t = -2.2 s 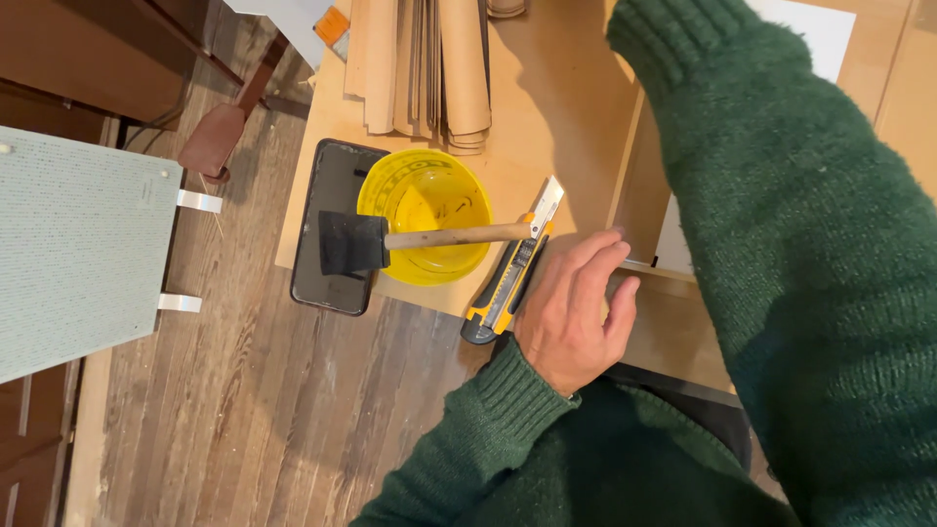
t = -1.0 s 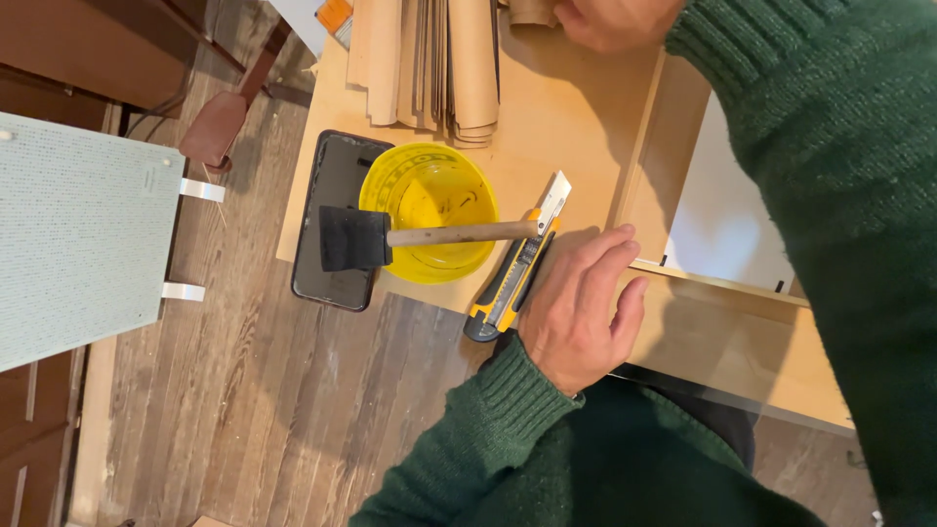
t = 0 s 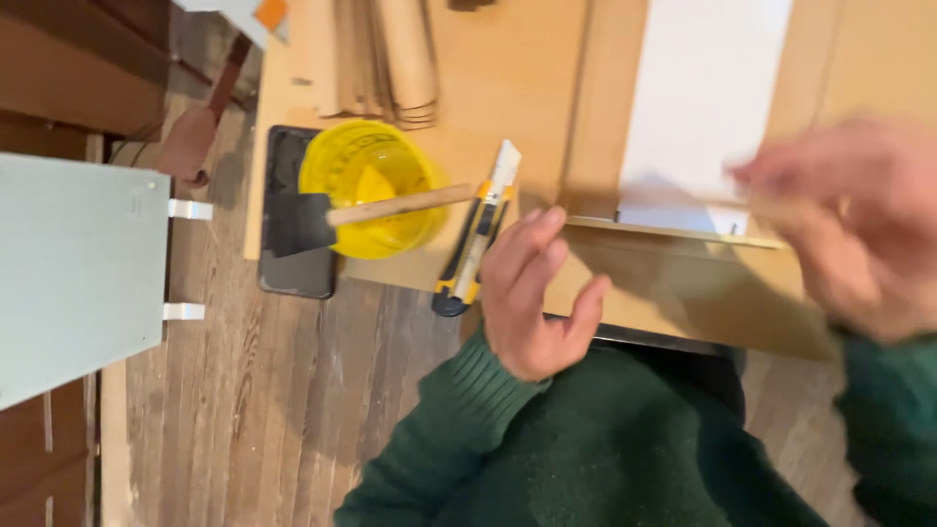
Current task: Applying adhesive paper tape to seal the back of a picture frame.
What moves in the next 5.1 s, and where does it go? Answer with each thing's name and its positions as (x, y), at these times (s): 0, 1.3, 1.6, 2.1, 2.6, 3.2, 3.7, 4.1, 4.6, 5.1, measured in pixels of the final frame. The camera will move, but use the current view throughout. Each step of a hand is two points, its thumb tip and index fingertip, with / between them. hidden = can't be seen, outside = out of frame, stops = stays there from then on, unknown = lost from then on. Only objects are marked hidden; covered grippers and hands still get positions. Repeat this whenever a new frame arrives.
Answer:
brown paper tape strip: (688, 201) (738, 341) (753, 344) (735, 342) (732, 340) (733, 340) (620, 309) (715, 321) (730, 326) (730, 335)
black foam brush with wooden handle: (363, 212) (363, 212) (363, 212) (363, 212) (363, 212) (363, 212) (379, 197) (718, 191) (742, 325) (839, 373)
left hand: (601, 270)/(561, 232) (634, 369)/(661, 342) (637, 375)/(659, 341) (631, 366)/(653, 332) (638, 361)/(650, 331) (636, 360)/(643, 331) (629, 359)/(619, 346) (625, 364)/(625, 336) (631, 364)/(640, 329) (626, 367)/(639, 332)
right hand: (788, 225)/(780, 206) (823, 354)/(834, 346) (852, 357)/(868, 348) (828, 348)/(844, 344) (836, 333)/(854, 337) (831, 311)/(863, 307) (405, 212)/(422, 189) (759, 237)/(761, 196) (761, 324)/(774, 326) (863, 395)/(861, 384)

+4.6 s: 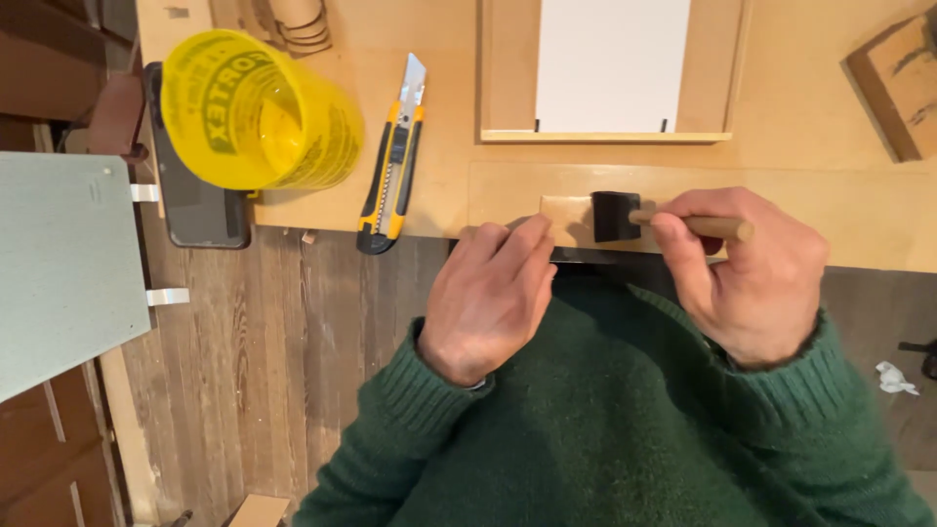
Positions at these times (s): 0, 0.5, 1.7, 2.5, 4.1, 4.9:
black foam brush with wooden handle: (666, 221) (778, 261) (678, 271) (861, 275) (785, 196) (587, 206)
yellow and black utility knife: (395, 155) (395, 155) (395, 155) (390, 141) (651, 287) (657, 285)
left hand: (549, 277)/(551, 238) (546, 281)/(551, 242) (550, 276)/(557, 250) (431, 213)/(422, 168) (632, 341)/(651, 304) (640, 345)/(650, 314)
right hand: (676, 213)/(692, 215) (798, 279)/(799, 269) (735, 286)/(727, 269) (877, 290)/(872, 286) (705, 234)/(725, 210) (574, 233)/(605, 203)

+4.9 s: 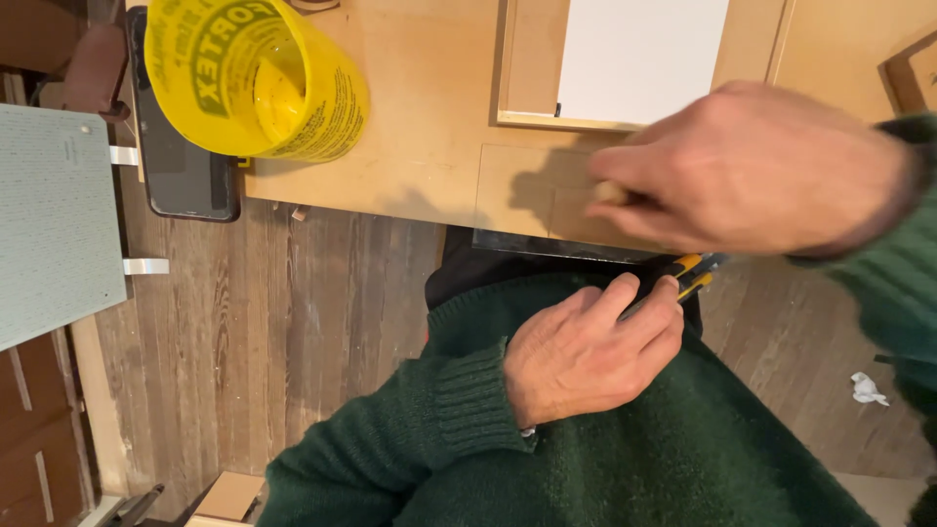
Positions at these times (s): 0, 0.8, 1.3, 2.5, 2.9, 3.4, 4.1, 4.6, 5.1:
black foam brush with wooden handle: (611, 192) (595, 214) (583, 230) hidden (886, 87) (868, 244) (933, 265) (259, 126) (238, 134)
yellow and black utility knife: (676, 280) (639, 302) (632, 308) (675, 289) (585, 247) (529, 243) (439, 165) (446, 157) (453, 148)
left hand: (654, 342)/(667, 310) (653, 343)/(664, 316) (648, 347)/(657, 322) (652, 346)/(670, 310) (552, 313)/(553, 310) (499, 308)/(522, 269) (445, 223)/(443, 196) (458, 221)/(450, 192) (451, 219)/(447, 190)
right hand: (596, 221)/(632, 190) (559, 258)/(593, 228) (563, 267)/(562, 236) (547, 236)/(562, 209) (821, 150)/(785, 151) (921, 269)/(898, 285) outside/(935, 322) (342, 169)/(332, 146) (757, 130)/(744, 66)

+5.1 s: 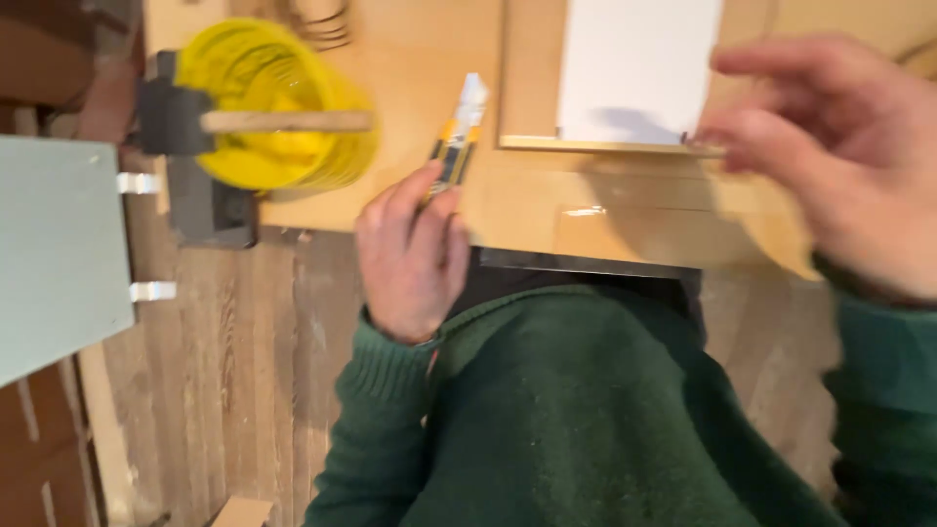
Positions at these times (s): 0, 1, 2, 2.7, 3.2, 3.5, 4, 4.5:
brown paper tape strip: (666, 237) (653, 254) (694, 168) (642, 138) (639, 137) (647, 138) (646, 138) (654, 140)
yellow and black utility knife: (454, 152) (443, 76) stops
left hand: (453, 219)/(450, 190) (522, 204)/(529, 169) (545, 203)/(516, 134) (500, 123)/(482, 65) (501, 125)/(488, 60) (505, 126)/(500, 69) (510, 131)/(508, 106) (514, 147)/(511, 107)
right hand: (739, 129)/(726, 72) (825, 292)/(793, 275) (869, 127)/(868, 118) (778, 132)/(778, 139) (773, 134)/(775, 140) (782, 131)/(787, 140) (785, 133)/(787, 132) (795, 133)/(795, 128)

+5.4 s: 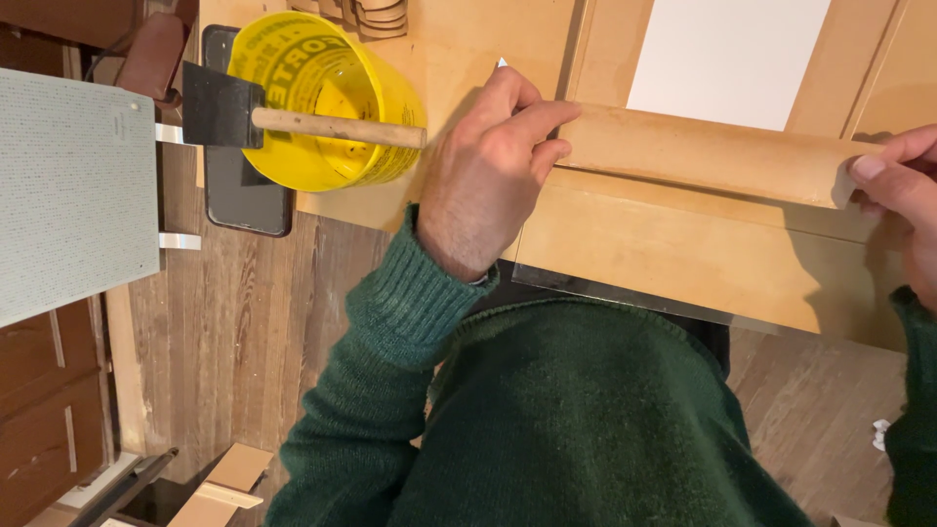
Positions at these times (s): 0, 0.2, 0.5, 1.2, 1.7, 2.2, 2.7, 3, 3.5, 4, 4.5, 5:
brown paper tape strip: (709, 157) (710, 156) (708, 155) (706, 153) (705, 155) (703, 154) (701, 153) (697, 153) (693, 153) (693, 148) (700, 153) (683, 154)
left hand: (563, 150)/(569, 106) (563, 150)/(570, 105) (563, 154)/(571, 106) (563, 154)/(569, 106) (562, 154)/(567, 106) (563, 153)/(567, 105) (562, 157)/(569, 107) (561, 156)/(568, 105) (561, 177)/(555, 112) (781, 364)/(785, 218) (672, 306)/(636, 177) (696, 317)/(696, 192)
right hand: (870, 169)/(874, 172) (867, 167)/(871, 165) (866, 166)/(870, 167) (863, 166)/(869, 164) (862, 166)/(866, 162) (859, 167)/(868, 160) (854, 169)/(864, 163) (850, 168)/(866, 164) (844, 168)/(856, 162) (851, 162)/(864, 156) (855, 170)/(858, 169) (834, 177)/(835, 173)

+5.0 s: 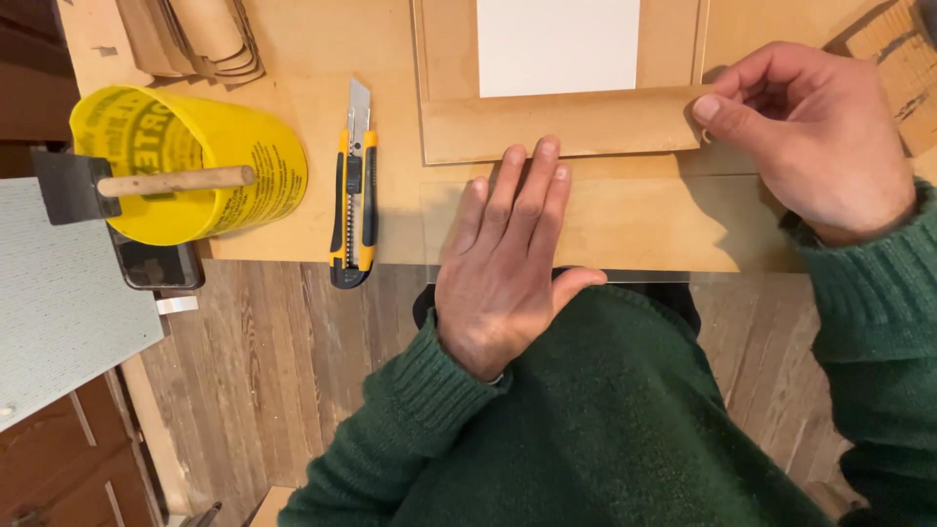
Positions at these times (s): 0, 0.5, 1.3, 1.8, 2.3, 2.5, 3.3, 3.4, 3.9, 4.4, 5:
brown paper tape strip: (562, 124) (561, 123) (557, 129) (557, 124) (558, 123) (555, 126) (557, 140) (553, 142) (557, 126) (568, 128) (568, 128)
left hand: (603, 280)/(557, 162) (624, 279)/(565, 166) (702, 284)/(676, 161) (700, 285)/(678, 162) (732, 373)/(712, 335) (640, 380)/(590, 381) (513, 286)/(510, 290) (513, 285)/(504, 291) (525, 278)/(512, 280) (524, 275)/(526, 251) outside/(558, 315)
right hand: (707, 110)/(710, 105) (703, 110)/(708, 104) (742, 101)/(740, 82) (734, 105)/(737, 84) (701, 131)/(748, 82) (665, 151)/(739, 77) (698, 156)/(774, 103) (709, 176)/(796, 95) (550, 163)/(576, 57) (444, 35)/outside (574, 455)/(556, 280)

